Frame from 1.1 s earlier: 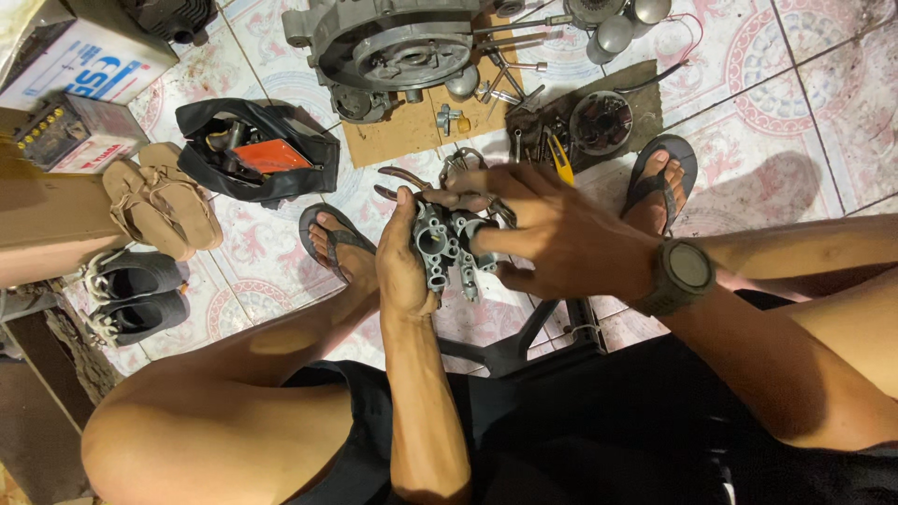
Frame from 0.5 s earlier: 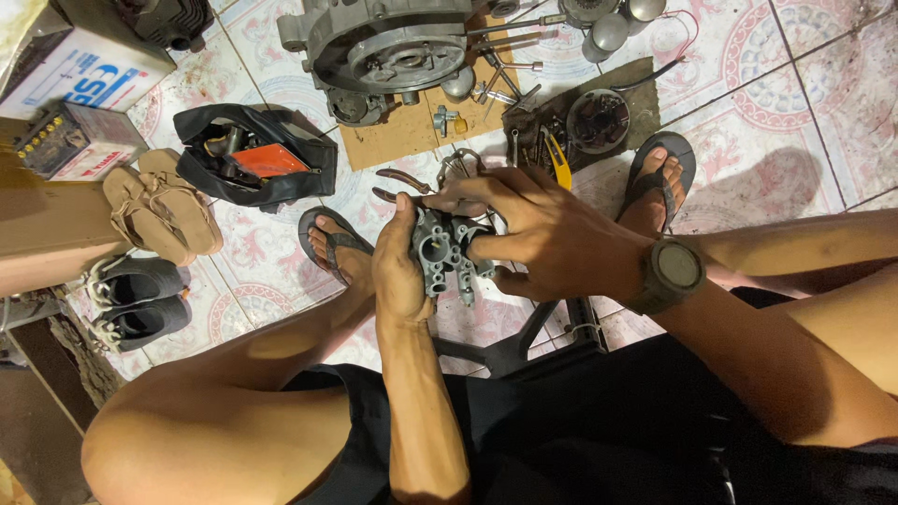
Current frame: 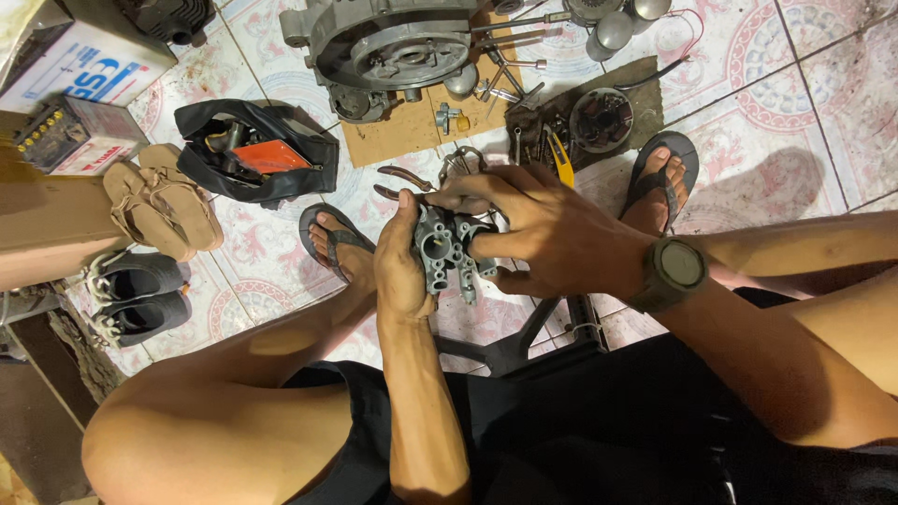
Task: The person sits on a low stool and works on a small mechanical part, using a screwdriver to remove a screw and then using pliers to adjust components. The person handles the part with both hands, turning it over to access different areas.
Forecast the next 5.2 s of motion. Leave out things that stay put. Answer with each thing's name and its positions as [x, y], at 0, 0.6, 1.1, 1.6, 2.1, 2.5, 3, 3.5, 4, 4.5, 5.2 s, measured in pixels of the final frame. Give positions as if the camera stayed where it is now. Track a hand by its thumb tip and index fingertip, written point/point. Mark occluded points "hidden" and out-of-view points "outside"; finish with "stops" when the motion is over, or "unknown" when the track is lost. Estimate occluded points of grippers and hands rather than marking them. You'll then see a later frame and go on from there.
grey metal carburetor body: [450, 250] [445, 248] [446, 247] [452, 244] [453, 240] [453, 237] [461, 239] [413, 225] [413, 230] [376, 230] [360, 238]
left hand: [408, 194]/[450, 202] [394, 193]/[445, 200] [395, 194]/[441, 193] [396, 192]/[450, 196] [401, 192]/[449, 187] [397, 190]/[447, 188] [404, 189]/[464, 191] [347, 202]/[393, 176] [348, 204]/[396, 177] [305, 221]/[351, 188] [281, 235]/[326, 203]
right hand: [491, 271]/[488, 255] [490, 264]/[468, 230] [481, 258]/[470, 236] [488, 257]/[498, 242] [490, 256]/[486, 234] [488, 249]/[499, 233] [503, 196]/[514, 203] [544, 137]/[517, 98] [513, 185]/[478, 156] [537, 136]/[512, 116] [464, 123]/[458, 106]

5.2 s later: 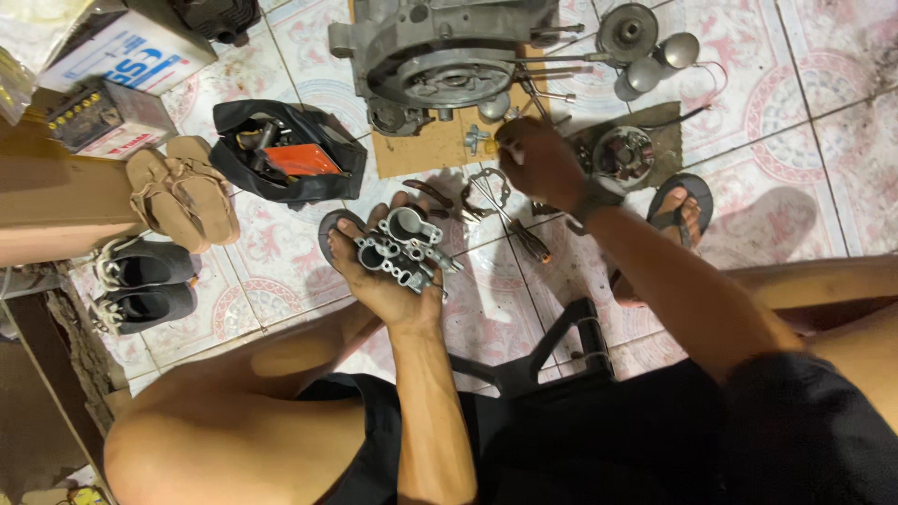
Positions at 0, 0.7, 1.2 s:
grey metal carburetor body: [403, 248] [408, 240] [418, 203]
left hand: [328, 238]/[375, 212] [346, 229]/[390, 204] [358, 208]/[399, 177]
right hand: [502, 149]/[499, 133] [453, 146]/[456, 147] [428, 190]/[412, 163]

